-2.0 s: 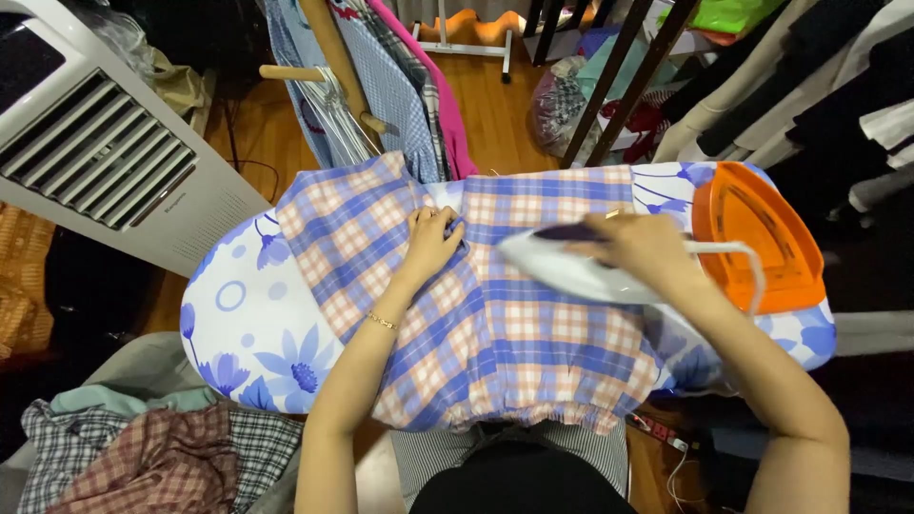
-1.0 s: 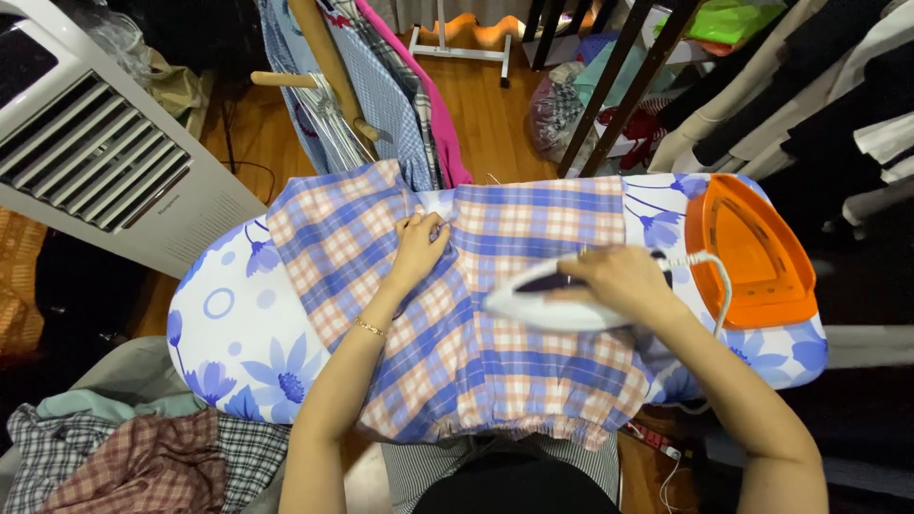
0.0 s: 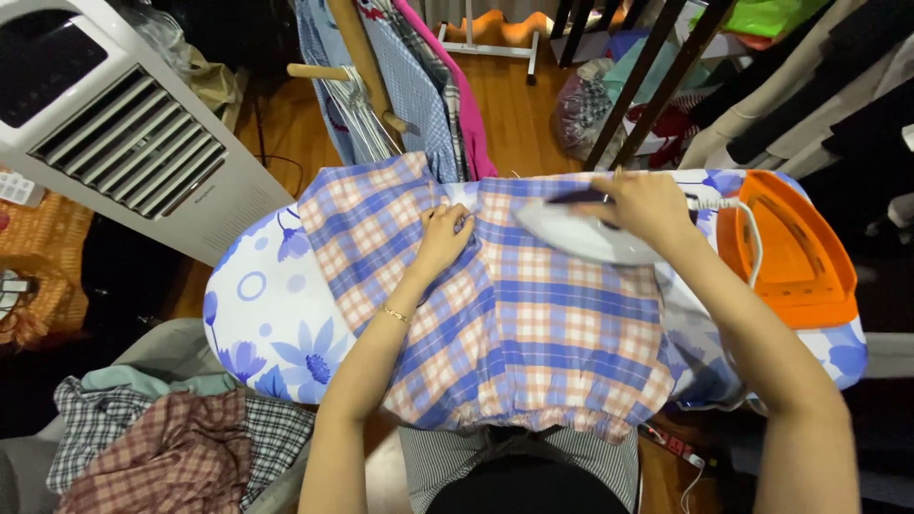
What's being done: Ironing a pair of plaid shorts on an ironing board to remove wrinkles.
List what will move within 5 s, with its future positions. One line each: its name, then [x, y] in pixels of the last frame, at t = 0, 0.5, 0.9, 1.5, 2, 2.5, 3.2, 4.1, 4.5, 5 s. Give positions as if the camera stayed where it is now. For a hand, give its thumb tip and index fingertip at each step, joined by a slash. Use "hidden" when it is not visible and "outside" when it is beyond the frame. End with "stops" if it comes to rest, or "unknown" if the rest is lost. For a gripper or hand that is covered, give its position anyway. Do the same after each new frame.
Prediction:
white and purple steam iron: [603, 226] [605, 329] [596, 240] [563, 214] [557, 199] [582, 262] [595, 198] [585, 336] [586, 296] [584, 179]
right hand: [577, 215]/[596, 187] [593, 372]/[595, 333] [578, 219]/[595, 201] [530, 195]/[567, 183] [525, 168]/[558, 160] [559, 265]/[570, 242] [567, 183]/[597, 166] [572, 371]/[578, 342] [567, 305]/[574, 282] [555, 155]/[584, 142]

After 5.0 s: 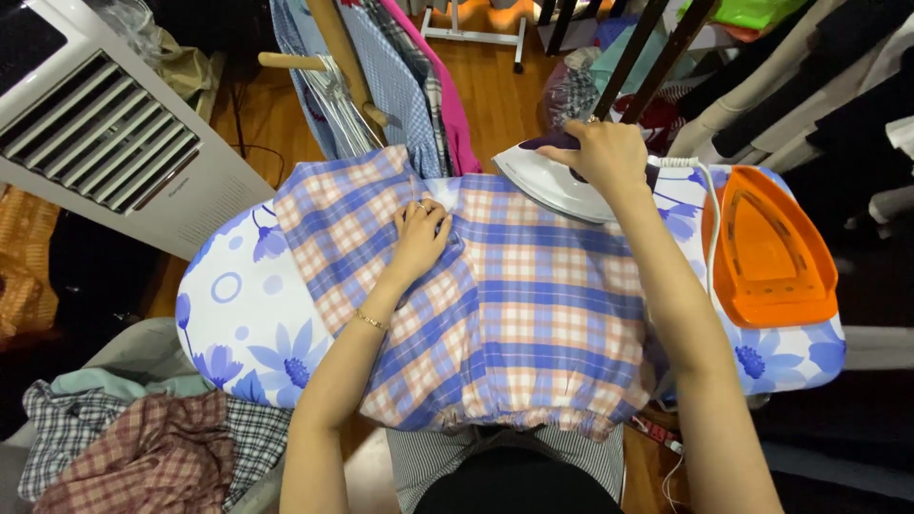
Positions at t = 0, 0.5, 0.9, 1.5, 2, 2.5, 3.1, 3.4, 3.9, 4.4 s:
white and purple steam iron: [574, 178] [563, 339] [560, 328] [581, 174] [571, 301] [567, 317] [558, 187] [556, 192] [545, 195] [542, 188]
right hand: [544, 154]/[574, 140] [549, 377]/[553, 347] [543, 345]/[548, 320] [548, 140]/[583, 131] [542, 299]/[564, 284] [549, 320]/[563, 293] [518, 157]/[555, 154] [504, 160]/[548, 161] [502, 151]/[538, 161] [499, 146]/[535, 156]

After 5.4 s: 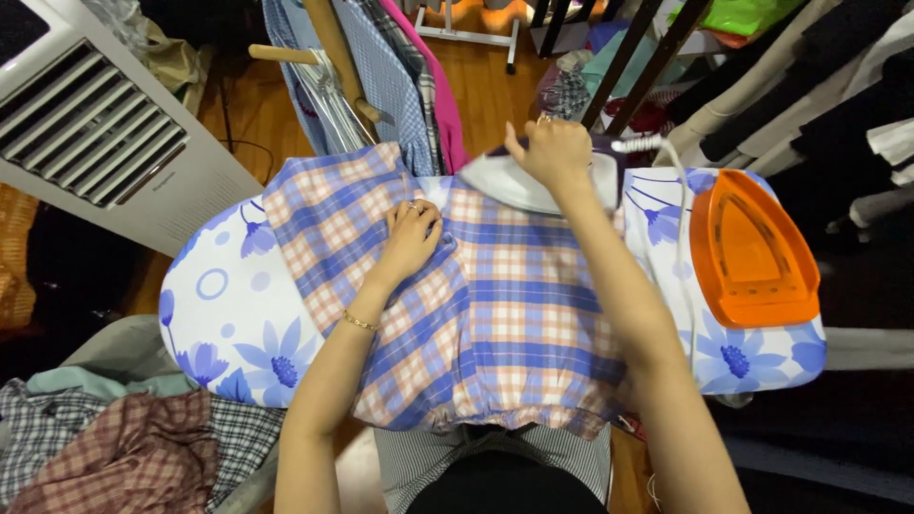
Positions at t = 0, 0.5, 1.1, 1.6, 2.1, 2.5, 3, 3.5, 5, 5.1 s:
white and purple steam iron: [543, 177] [547, 182] [549, 218] [529, 343] [566, 232] [572, 216] [573, 360] [585, 234] [548, 230] [541, 220]
right hand: [507, 130]/[539, 145] [508, 135]/[539, 151] [508, 197]/[533, 196] [511, 382]/[535, 367] [533, 216]/[556, 217] [537, 174]/[562, 188] [526, 361]/[560, 362] [546, 192]/[575, 203] [501, 193]/[536, 201] [499, 179]/[534, 186]

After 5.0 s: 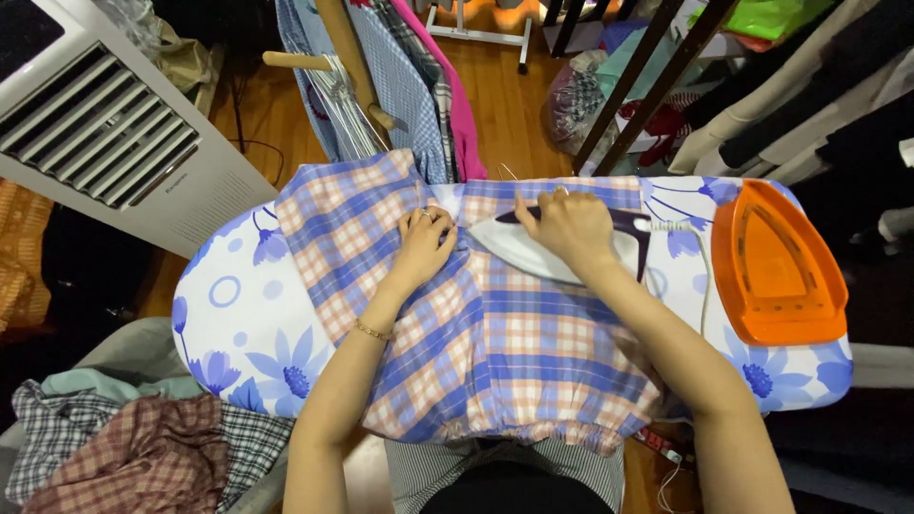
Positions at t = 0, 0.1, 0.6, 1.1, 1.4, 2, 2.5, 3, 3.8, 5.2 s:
white and purple steam iron: [563, 244] [555, 233] [547, 201] [553, 195] [566, 245] [580, 285] [572, 187] [566, 251] [572, 294] [600, 391]
left hand: [455, 232]/[450, 236] [456, 233]/[450, 236] [454, 233]/[450, 236] [457, 232]/[454, 236] [457, 231]/[453, 235] [457, 227]/[451, 231] [463, 231]/[449, 231] [459, 232]/[451, 232] [460, 232]/[451, 233] [471, 223]/[466, 203]
right hand: [516, 206]/[551, 214] [513, 191]/[548, 198] [505, 151]/[540, 162] [513, 142]/[546, 157] [522, 198]/[557, 212] [539, 259]/[571, 264] [540, 129]/[569, 146] [527, 227]/[554, 230] [544, 292]/[567, 290] [550, 411]/[582, 392]

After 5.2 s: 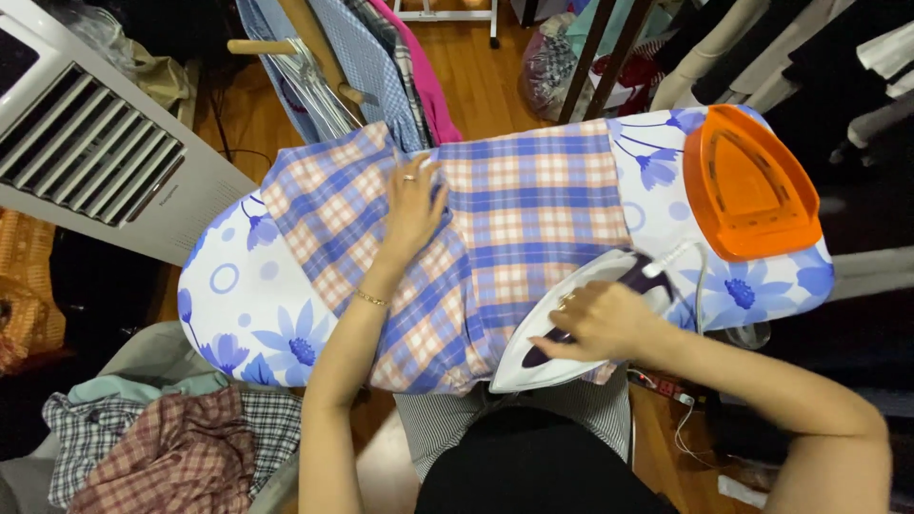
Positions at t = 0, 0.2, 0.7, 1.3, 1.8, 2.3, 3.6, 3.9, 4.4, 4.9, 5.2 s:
white and purple steam iron: [583, 321] [648, 289] [779, 236] [781, 258] [618, 257] [433, 259] [386, 220] [362, 195] [399, 233] [398, 160] [405, 185]
blue and pink plaid shorts: [460, 260] [460, 260] [464, 258] [479, 262] [458, 263] [464, 261] [467, 252] stops
left hand: [446, 185]/[438, 165] [539, 249]/[545, 214] [595, 273]/[644, 263] [673, 287]/[675, 259] [327, 256]/[276, 258] [316, 214]/[268, 183] [270, 193]/[266, 181] [281, 194]/[270, 181] [290, 200]/[272, 176] stops
right hand: [537, 345]/[567, 325] [608, 293]/[637, 264] [784, 172]/[834, 195] [791, 187]/[837, 224] [570, 255]/[641, 245] [372, 270]/[402, 249] [304, 204]/[344, 204] [281, 183]/[318, 182] [336, 246]/[366, 224] [329, 121]/[374, 138] [346, 187]/[382, 172]

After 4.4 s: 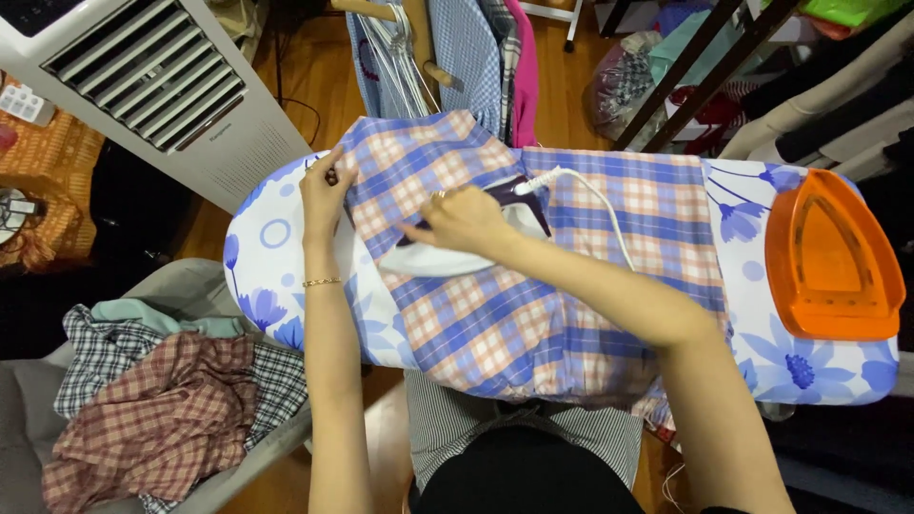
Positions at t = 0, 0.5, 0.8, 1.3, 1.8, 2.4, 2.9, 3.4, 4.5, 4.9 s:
white and purple steam iron: [468, 236] [473, 157] [480, 185] [504, 242] [456, 160] [505, 199] [485, 179] [475, 179] [557, 285] [588, 232]
left hand: [354, 172]/[341, 144] [346, 175]/[339, 146] [347, 177]/[337, 146] [347, 178]/[335, 145] [336, 175]/[330, 145] [344, 174]/[335, 142] [343, 178]/[340, 149] [341, 177]/[339, 148] [364, 179]/[337, 150] [365, 180]/[336, 149]
right hand: [403, 235]/[436, 219] [415, 101]/[455, 129] [422, 175]/[458, 167] [443, 248]/[477, 232] [391, 131]/[440, 141] [454, 199]/[485, 193] [433, 165]/[466, 157] [414, 154]/[452, 156] [508, 281]/[521, 270] [544, 190]/[585, 199]

